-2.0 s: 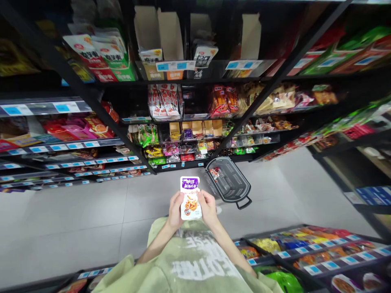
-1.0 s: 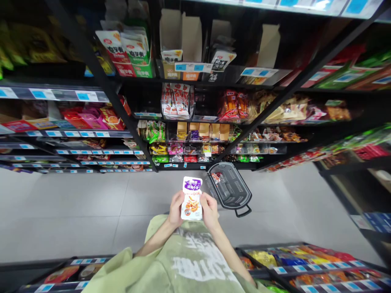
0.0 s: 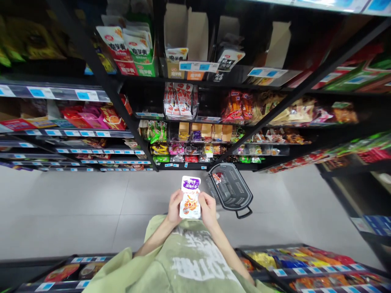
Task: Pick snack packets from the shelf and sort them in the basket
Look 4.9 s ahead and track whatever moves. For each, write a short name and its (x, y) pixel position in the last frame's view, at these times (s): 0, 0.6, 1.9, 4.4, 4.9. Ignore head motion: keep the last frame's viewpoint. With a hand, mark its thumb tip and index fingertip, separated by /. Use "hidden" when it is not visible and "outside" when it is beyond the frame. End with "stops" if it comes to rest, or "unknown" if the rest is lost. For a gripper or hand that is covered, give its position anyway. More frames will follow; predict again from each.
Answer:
purple and white snack packet: (190, 197) (191, 194) (191, 198) (190, 164) (198, 168)
left hand: (184, 192)/(187, 195) (184, 189)/(188, 191) (184, 192)/(187, 195) (190, 164)/(185, 165) (204, 173)/(191, 169)
right hand: (199, 194)/(197, 204) (200, 192)/(198, 202) (199, 195)/(199, 205) (298, 104)/(294, 99) (208, 171)/(207, 176)

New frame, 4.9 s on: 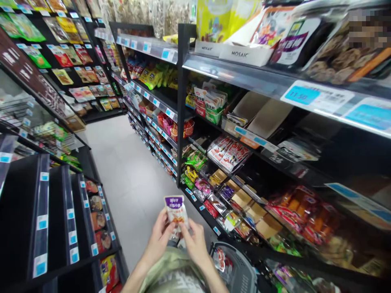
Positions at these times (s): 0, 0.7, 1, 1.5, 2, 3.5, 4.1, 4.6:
purple and white snack packet: (177, 212) (192, 182) (177, 162) (156, 147) (163, 151) (213, 198) (207, 195) (201, 191)
left hand: (175, 222)/(172, 207) (186, 195)/(186, 183) (168, 174)/(171, 163) (144, 153)/(150, 144) (149, 154)/(155, 146) (201, 202)/(205, 188) (202, 196)/(204, 187) (195, 192)/(196, 183)
right hand: (180, 224)/(177, 228) (192, 195)/(199, 188) (172, 175)/(180, 168) (150, 157)/(158, 152) (155, 158)/(166, 157) (206, 210)/(202, 206) (201, 210)/(198, 207) (207, 214)/(212, 204)

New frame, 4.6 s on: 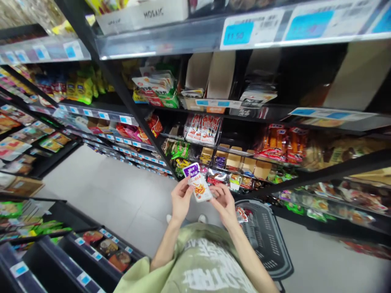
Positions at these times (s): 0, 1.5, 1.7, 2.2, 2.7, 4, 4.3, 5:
purple and white snack packet: (197, 182) (195, 192) (197, 193) (204, 186) (204, 189) (203, 192) stops
left hand: (193, 187)/(190, 177) (194, 193)/(198, 191) (201, 199)/(200, 193) (201, 198)/(200, 193) (200, 200)/(200, 196) (204, 208)/(200, 201) (204, 208)/(199, 200) (206, 215)/(213, 208)
right hand: (213, 200)/(214, 187) (203, 195)/(204, 194) (203, 195)/(204, 197) (211, 190)/(212, 193) (210, 191)/(211, 194) (210, 192)/(211, 196) (210, 192)/(210, 195) (215, 189)/(198, 190)

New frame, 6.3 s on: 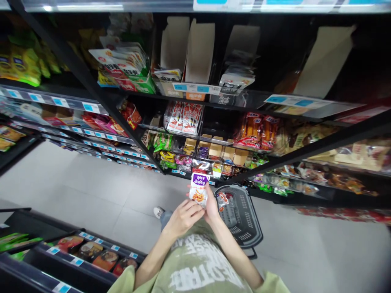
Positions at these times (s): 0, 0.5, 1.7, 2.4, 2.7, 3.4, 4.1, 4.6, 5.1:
purple and white snack packet: (199, 189) (193, 187) (184, 186) (184, 188) (191, 196) (193, 200) (209, 155) hidden hidden
left hand: (200, 215)/(205, 213) (195, 212)/(199, 210) (181, 198)/(180, 193) (181, 199)/(180, 195) (179, 207)/(186, 203) (186, 214)/(194, 213) (179, 222)/(183, 224) (169, 221)/(172, 225) (169, 214)/(173, 215)
right hand: (207, 183)/(193, 185) (200, 181)/(188, 183) (192, 187)/(192, 182) (193, 188)/(192, 184) (206, 181)/(191, 179) (198, 192)/(197, 192) (213, 153)/(210, 150) (205, 147)/(204, 147) (202, 146)/(205, 147)

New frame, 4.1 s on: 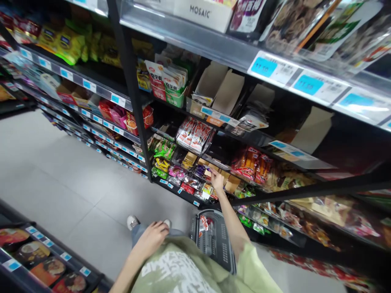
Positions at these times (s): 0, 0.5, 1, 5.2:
left hand: (167, 234)/(170, 237) (156, 230)/(158, 236) (158, 222)/(161, 225) (223, 247)/(221, 250)
right hand: (213, 173)/(210, 169) (204, 165)/(203, 165) (201, 163)/(203, 165) outside

